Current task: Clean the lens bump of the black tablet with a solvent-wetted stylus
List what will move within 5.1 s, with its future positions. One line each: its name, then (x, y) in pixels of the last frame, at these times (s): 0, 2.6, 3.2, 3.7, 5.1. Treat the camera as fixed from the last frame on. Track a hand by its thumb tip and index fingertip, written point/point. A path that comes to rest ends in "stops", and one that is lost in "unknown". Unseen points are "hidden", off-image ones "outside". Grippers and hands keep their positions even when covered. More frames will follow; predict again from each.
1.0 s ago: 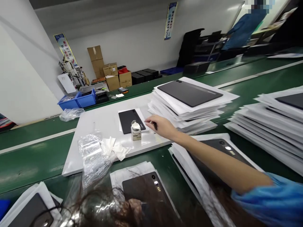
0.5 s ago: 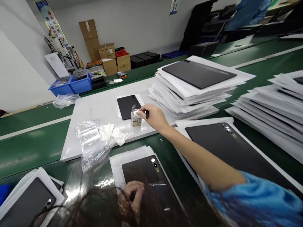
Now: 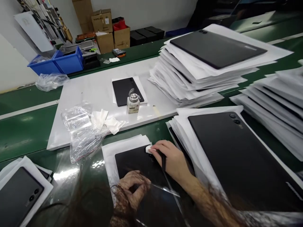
black stylus-like tweezers: (163, 161) (157, 112) (174, 177) (176, 183) (171, 155)
small white wipe: (149, 149) (136, 97) stops
clear plastic film sheet: (159, 205) hidden (152, 200) (151, 200) (153, 196)
right hand: (153, 146)/(150, 152) (147, 104)/(139, 103) (150, 174)/(155, 182) (149, 179)/(155, 188) (154, 147)/(162, 155)

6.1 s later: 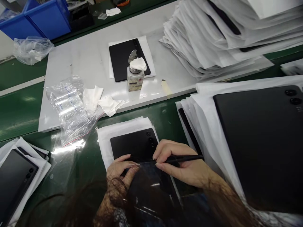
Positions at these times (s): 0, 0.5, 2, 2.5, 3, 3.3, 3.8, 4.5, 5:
black stylus-like tweezers: (179, 159) (189, 163) (188, 155) (165, 145) (168, 146) (164, 147) (161, 145) (161, 141) (167, 141)
right hand: (151, 160)/(160, 167) (157, 156)/(167, 163) (168, 139)/(162, 140) (158, 137)/(143, 139) (157, 138)/(146, 140) (157, 143)/(141, 145) (150, 140)/(140, 140) (146, 136)/(146, 128) (152, 132)/(150, 126)

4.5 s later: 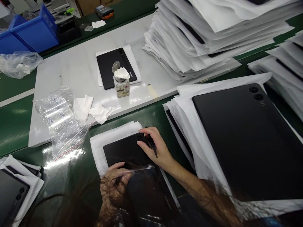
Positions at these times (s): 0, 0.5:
right hand: (138, 140)/(137, 132) (143, 135)/(140, 130)

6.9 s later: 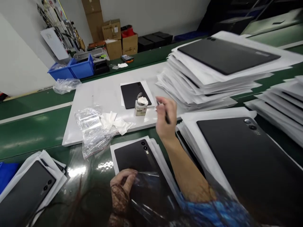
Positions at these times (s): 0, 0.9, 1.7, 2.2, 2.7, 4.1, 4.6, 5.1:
black stylus-like tweezers: (164, 113) (177, 170) (166, 147) (165, 148) (166, 148) (177, 161) (167, 152) (168, 152)
clear plastic film sheet: (148, 191) (150, 199) (151, 193) (152, 191) (152, 192) stops
left hand: (133, 174)/(134, 176) (140, 179)/(142, 181) stops
right hand: (157, 104)/(150, 101) (155, 175)/(164, 177) (150, 141)/(157, 146) (149, 142)/(156, 147) (149, 142)/(156, 147) (164, 164)/(171, 166) (152, 147)/(158, 152) (152, 147)/(158, 152)

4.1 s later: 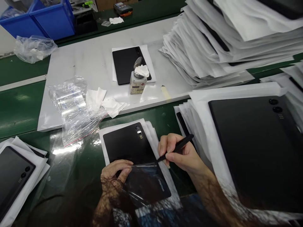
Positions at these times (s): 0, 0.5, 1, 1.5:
black stylus-like tweezers: (176, 148) (163, 135) (164, 135) (168, 135)
right hand: (161, 152)/(167, 151) (147, 129)/(153, 134) (147, 129)/(152, 134) (156, 129)/(155, 131)

